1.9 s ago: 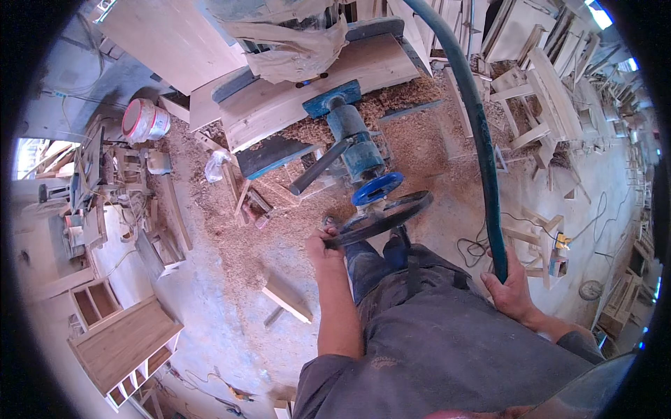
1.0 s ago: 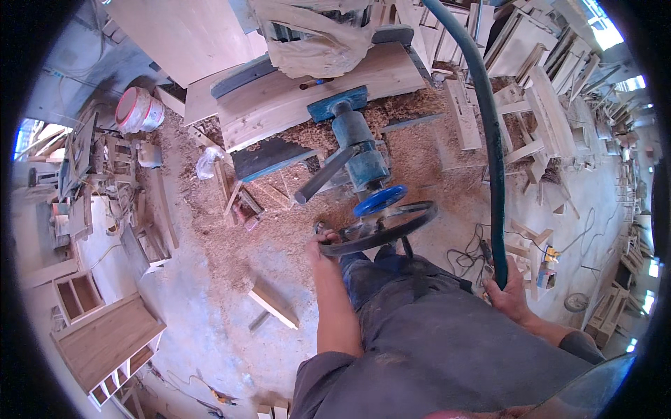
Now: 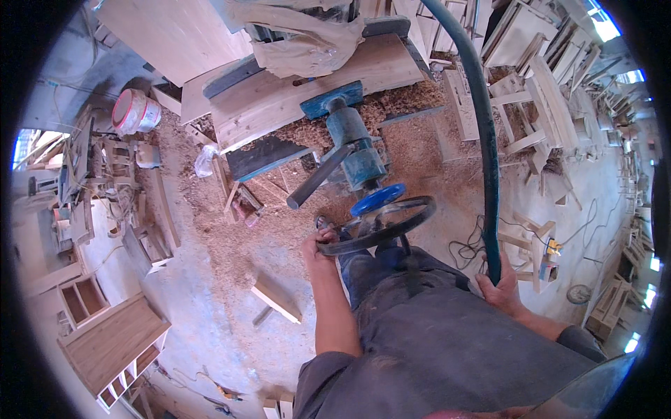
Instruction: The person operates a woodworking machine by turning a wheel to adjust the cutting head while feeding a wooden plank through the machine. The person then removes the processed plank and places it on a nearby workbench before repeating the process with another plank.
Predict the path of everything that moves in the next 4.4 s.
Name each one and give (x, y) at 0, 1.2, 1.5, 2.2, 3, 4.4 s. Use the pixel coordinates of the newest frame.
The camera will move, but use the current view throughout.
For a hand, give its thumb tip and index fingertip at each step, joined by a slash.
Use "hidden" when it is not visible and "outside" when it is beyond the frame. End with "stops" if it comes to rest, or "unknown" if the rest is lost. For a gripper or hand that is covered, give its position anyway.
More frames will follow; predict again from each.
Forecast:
long curved teal lever: (488, 136) (470, 133) (479, 136) (478, 131) (473, 132) (464, 128)
right hand: (481, 278)/(489, 260) (466, 274)/(471, 262) (471, 273)/(476, 257) (472, 271)/(477, 257) (465, 266)/(470, 252) (457, 259)/(462, 248)

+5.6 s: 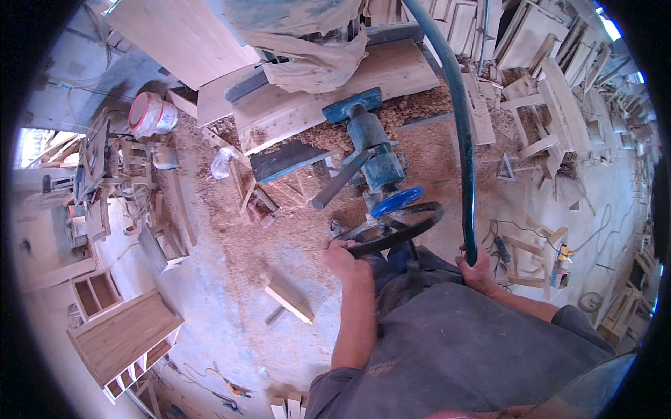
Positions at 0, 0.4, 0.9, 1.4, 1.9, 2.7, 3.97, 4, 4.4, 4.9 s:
long curved teal lever: (463, 126) (475, 126) (481, 122) (481, 125) (466, 120) (471, 113) (480, 102) stops
left hand: (344, 241)/(333, 239) (342, 232)/(344, 227) (346, 237)/(346, 225) (348, 234)/(349, 228) (334, 237)/(338, 230) (336, 240)/(333, 228) (338, 240)/(334, 236) stops
right hand: (461, 260)/(465, 251) (467, 254)/(472, 244) (473, 251)/(477, 241) (475, 250)/(479, 239) (462, 255)/(468, 245) stops

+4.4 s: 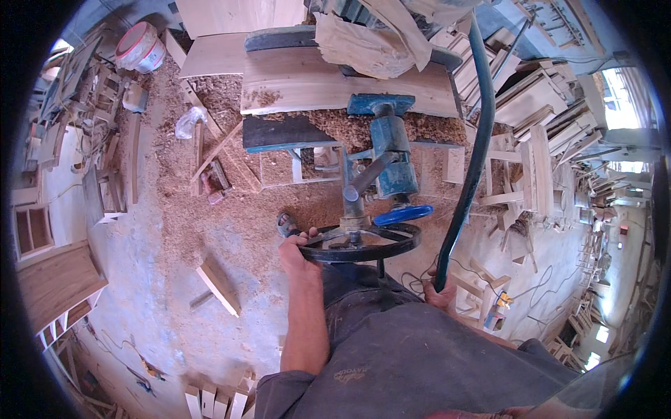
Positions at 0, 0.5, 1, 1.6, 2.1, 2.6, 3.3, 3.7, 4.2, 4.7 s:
long curved teal lever: (482, 145) (482, 147) (477, 161) (470, 169) (464, 172) (461, 175) (453, 174) (450, 173) (451, 171) (452, 166)
left hand: (303, 238)/(299, 235) (319, 246)/(297, 232) (310, 237)/(309, 227) (311, 237)/(316, 232) (307, 238)/(311, 233) (310, 239)/(311, 235) (303, 238)/(303, 231) (301, 238)/(301, 230) (327, 244)/(318, 238) (316, 242)/(302, 231)
right hand: (426, 282)/(431, 273) (426, 283)/(431, 273) (432, 284)/(438, 274) (437, 283)/(443, 273) (440, 281)/(443, 271) (437, 283)/(443, 271) (437, 282)/(441, 270) (436, 282)/(442, 273) (431, 286)/(435, 273) (424, 285)/(429, 275)

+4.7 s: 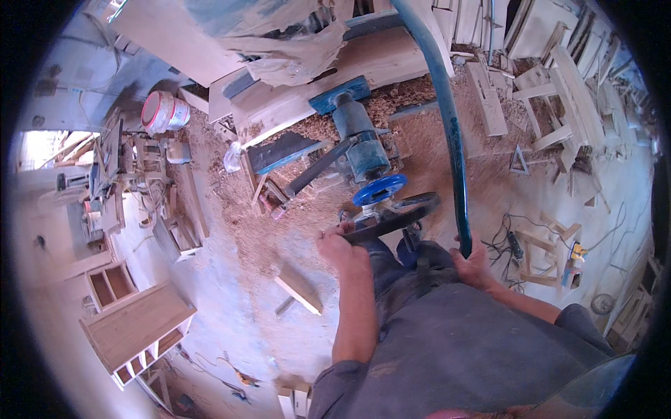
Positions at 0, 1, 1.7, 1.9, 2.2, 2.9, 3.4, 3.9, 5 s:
large black handwheel: (387, 219) (387, 219) (379, 223) (376, 222) (374, 221) (391, 219) stops
long curved teal lever: (451, 122) (466, 104) (476, 85) (475, 82) (474, 81) (477, 94) (479, 104) (475, 110) (467, 124)
left hand: (338, 229)/(327, 222) (342, 231)/(331, 226) (343, 230)/(324, 228) (342, 230)/(324, 230) (342, 227)/(322, 230) (345, 228)/(340, 223) (346, 223)/(351, 221) (341, 230)/(342, 225) (339, 227)/(340, 222)
right hand: (454, 251)/(459, 239) (457, 248)/(463, 240) (462, 250)/(466, 240) (460, 249)/(466, 240) (459, 249)/(465, 239) (465, 247)/(471, 236) (471, 244)/(476, 234) stops

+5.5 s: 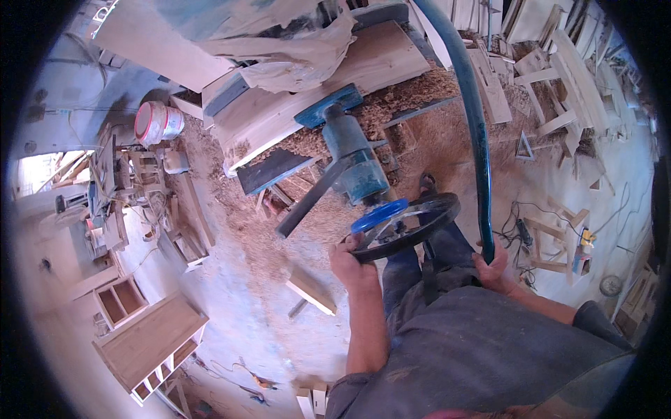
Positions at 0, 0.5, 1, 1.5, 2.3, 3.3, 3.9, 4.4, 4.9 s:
large black handwheel: (403, 226) (396, 228) (397, 228) (396, 231) (406, 227) (385, 233) (386, 233) (404, 228) (406, 227)
long curved teal lever: (476, 122) (475, 110) (480, 92) (478, 95) (496, 92) (482, 92) (477, 93) (489, 91) (500, 95)
left hand: (349, 244)/(344, 237) (416, 246)/(422, 242) (435, 239)/(434, 246) (413, 259)/(407, 255) (394, 255)/(386, 238) (342, 246)/(330, 237) (343, 247)/(328, 239) (350, 232)/(354, 228) (353, 240)/(348, 232)

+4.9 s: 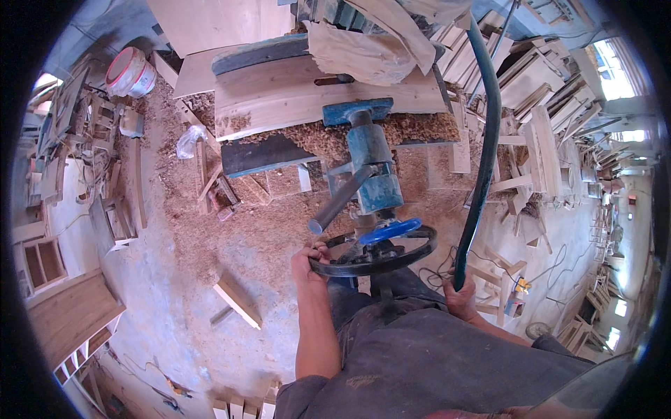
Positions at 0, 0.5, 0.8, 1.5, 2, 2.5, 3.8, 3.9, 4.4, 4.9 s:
large black handwheel: (372, 249) (372, 247) (367, 249) (359, 252) (361, 253) (367, 250) (356, 252) (354, 252) (365, 251) (371, 250)
long curved teal lever: (490, 149) (486, 147) (480, 147) (476, 143) (482, 142) (491, 146) (482, 144) (481, 142) (487, 145) (488, 147)
left hand: (316, 254)/(309, 244) (313, 249)/(309, 243) (322, 254)/(310, 243) (376, 281)/(347, 261) (355, 263)/(340, 260) (314, 259)/(324, 251) (309, 259)/(296, 251) (316, 261)/(302, 256) (310, 249)/(315, 244) (313, 255)/(308, 245)
right hand: (447, 281)/(451, 274) (447, 282)/(454, 268) (442, 282)/(448, 272) (434, 285)/(441, 276) (434, 286)/(442, 275) (436, 283)/(445, 275) (433, 285)/(441, 276) (433, 284)/(441, 276) (440, 282)/(446, 274) (443, 282)/(450, 274)

